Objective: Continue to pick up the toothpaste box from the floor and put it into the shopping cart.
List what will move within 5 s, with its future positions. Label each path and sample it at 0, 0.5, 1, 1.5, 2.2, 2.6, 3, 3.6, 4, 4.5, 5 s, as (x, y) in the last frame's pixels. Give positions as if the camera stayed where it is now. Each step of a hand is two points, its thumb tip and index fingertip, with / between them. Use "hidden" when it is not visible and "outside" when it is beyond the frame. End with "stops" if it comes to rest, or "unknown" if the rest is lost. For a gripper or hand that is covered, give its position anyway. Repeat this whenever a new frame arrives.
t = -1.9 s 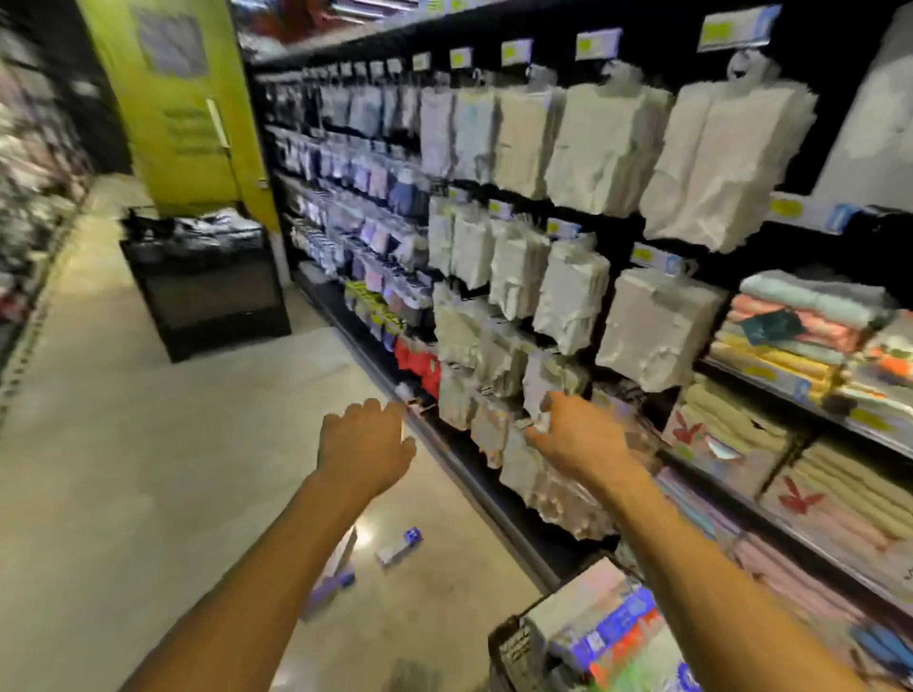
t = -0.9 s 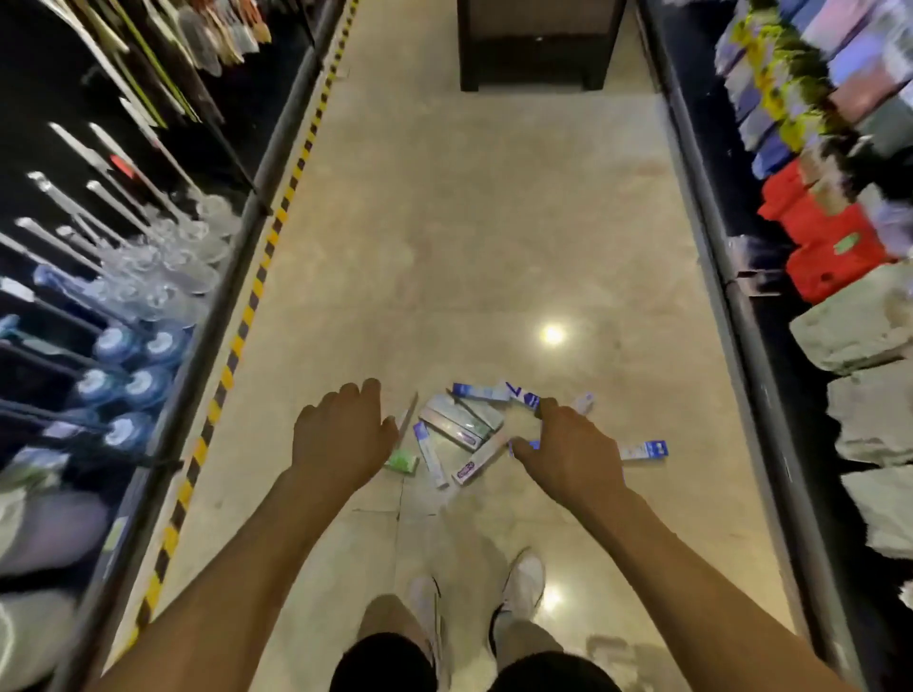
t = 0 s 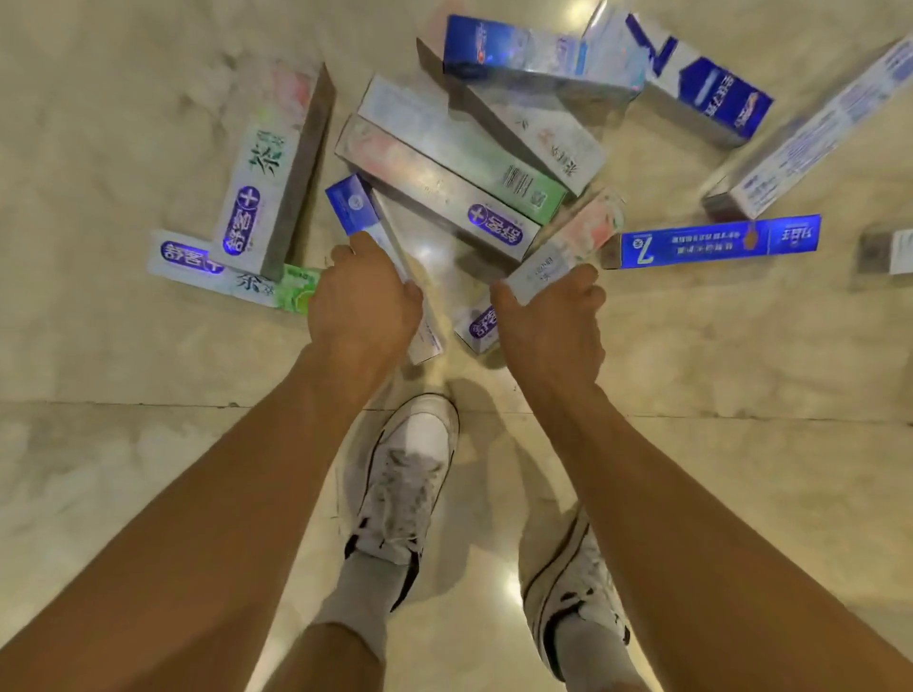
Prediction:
left hand: (407, 279)/(362, 250) (410, 298)/(336, 224) unknown

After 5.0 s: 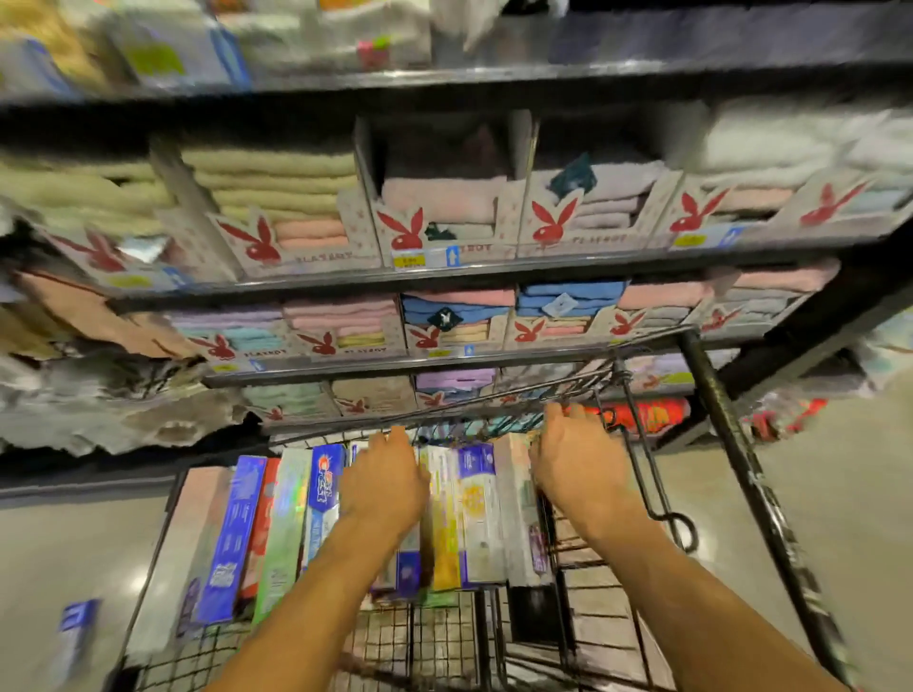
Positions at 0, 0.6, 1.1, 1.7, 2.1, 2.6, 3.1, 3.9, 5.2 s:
blue and white SP-4 toothpaste box: (71, 638) (71, 638) (71, 638) (71, 638) (71, 638) (71, 638) (71, 633) outside hidden
left hand: (419, 463)/(398, 442) outside unknown
right hand: (542, 438)/(553, 411) (128, 261)/(192, 207) unknown

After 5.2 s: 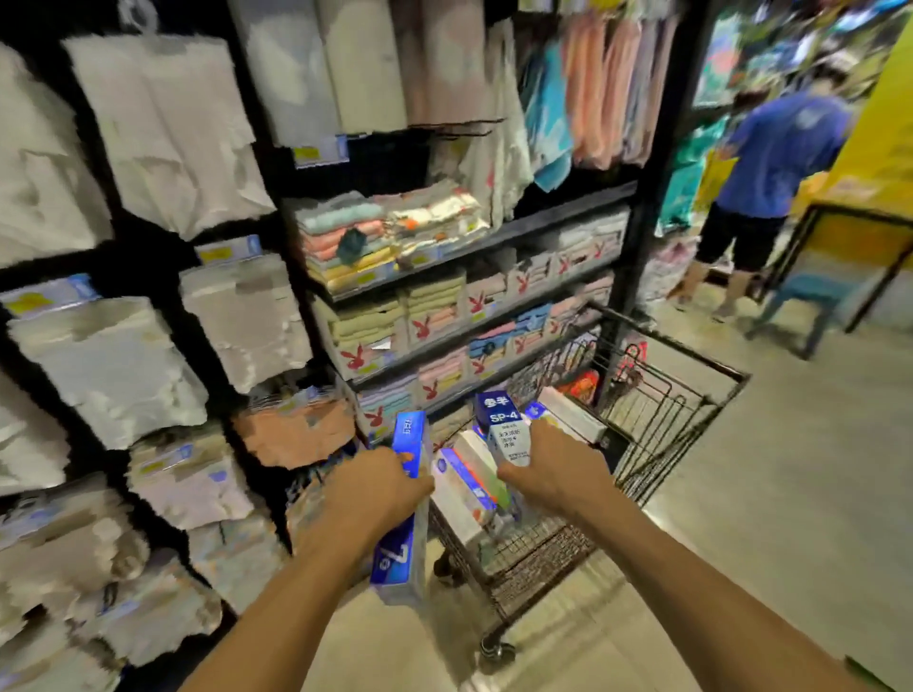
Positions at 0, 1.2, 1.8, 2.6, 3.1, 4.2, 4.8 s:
slim shiny blue toothpaste box: (402, 507) (561, 403) (552, 418) (556, 424) stops
blue and white SP-4 toothpaste box: (509, 442) (617, 373) (572, 391) (578, 401) stops
left hand: (430, 470)/(399, 490) (565, 381)/(539, 390) (558, 407)/(540, 415) (541, 325)/(530, 321) (498, 347)/(482, 357) unknown
right hand: (492, 464)/(526, 443) (618, 375)/(628, 373) (570, 389)/(576, 388) (573, 288)/(572, 282) (516, 294)/(496, 287) outside outside

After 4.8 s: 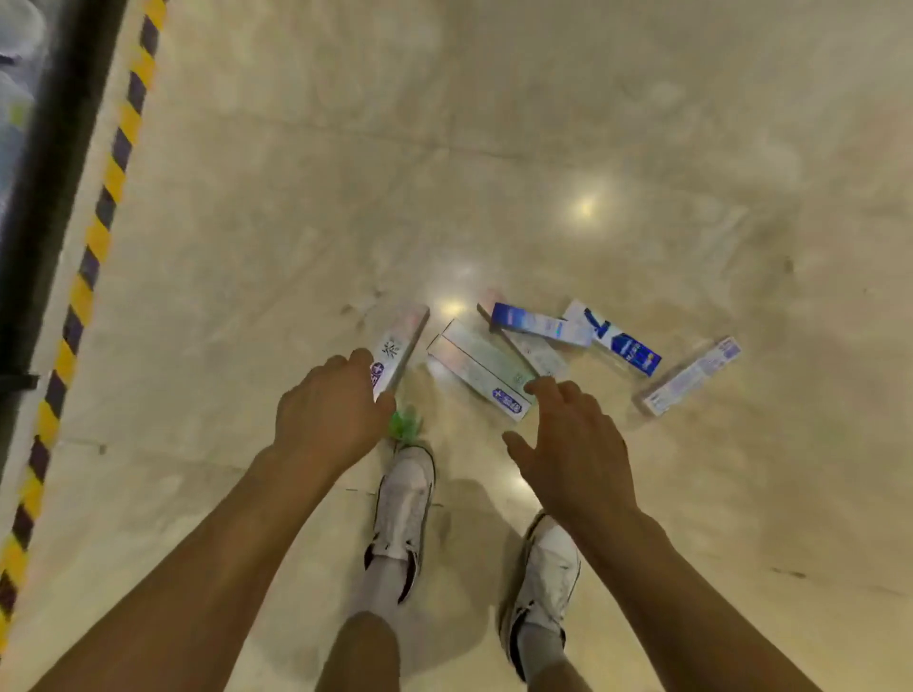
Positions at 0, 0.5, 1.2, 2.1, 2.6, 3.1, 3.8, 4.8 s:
left hand: (390, 386)/(368, 361) (410, 372)/(379, 351) (398, 364)/(364, 342) unknown
right hand: (503, 426)/(527, 378) (473, 410)/(481, 387) (476, 390)/(490, 376) unknown

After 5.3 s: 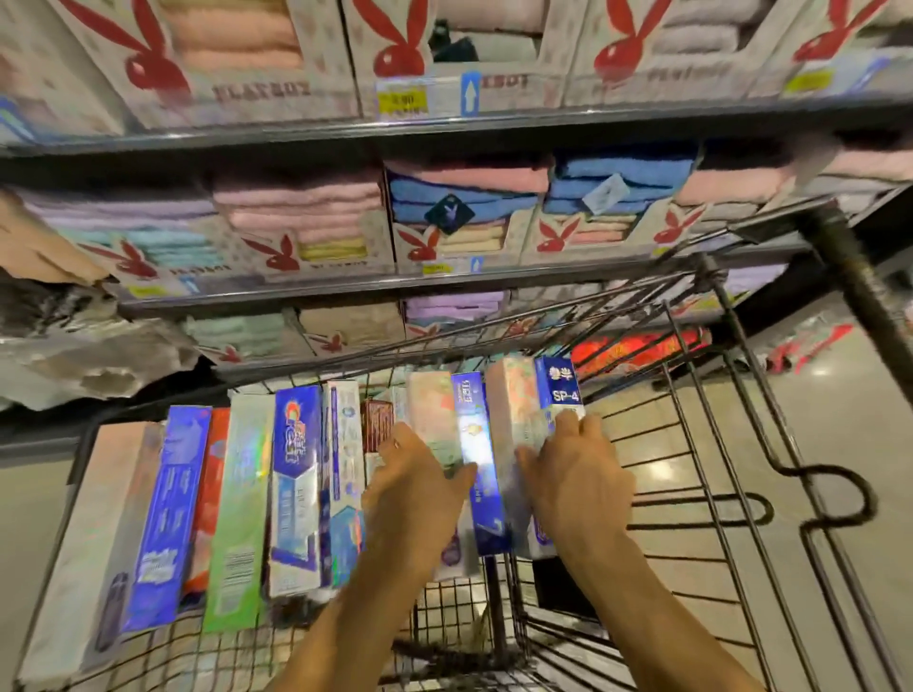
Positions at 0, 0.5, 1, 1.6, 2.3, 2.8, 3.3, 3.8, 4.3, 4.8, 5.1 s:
peach-print white toothpaste box: (521, 445) (525, 464) stops
left hand: (474, 460)/(410, 440) (361, 343)/(316, 311) unknown
right hand: (519, 442)/(558, 427) (608, 265)/(634, 246) unknown

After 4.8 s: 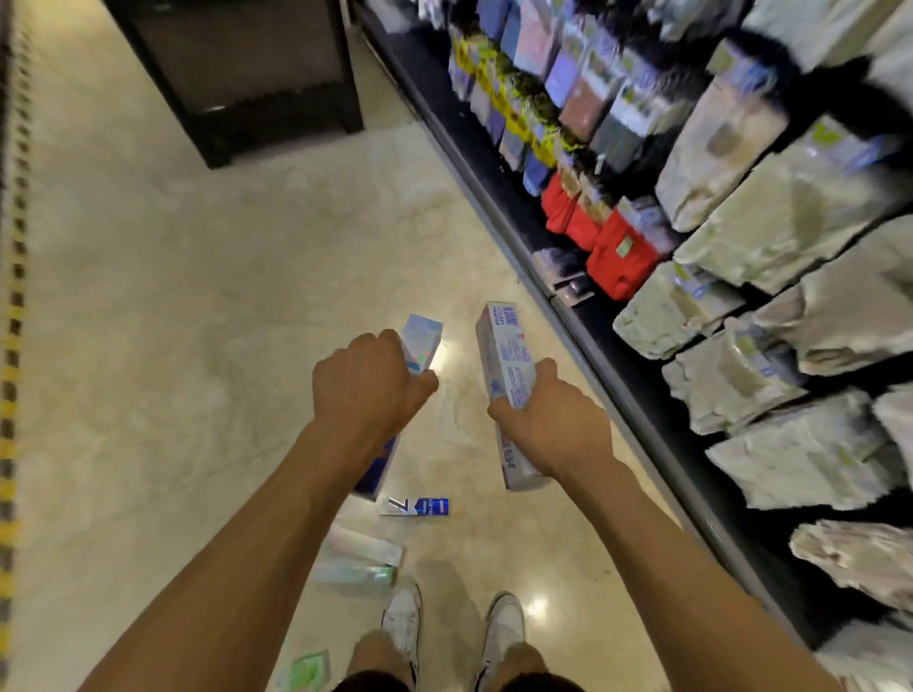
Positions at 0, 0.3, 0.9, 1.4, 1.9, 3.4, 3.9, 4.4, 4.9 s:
blue gradient Crest toothpaste box: (399, 407) (408, 236) hidden hidden hidden outside hidden hidden hidden
white toothpaste box with purple text: (511, 388) (647, 240) hidden hidden hidden outside hidden hidden hidden
left hand: (427, 370)/(393, 364) (506, 158)/(441, 130) unknown
right hand: (494, 393)/(532, 385) (602, 231)/(676, 208) unknown

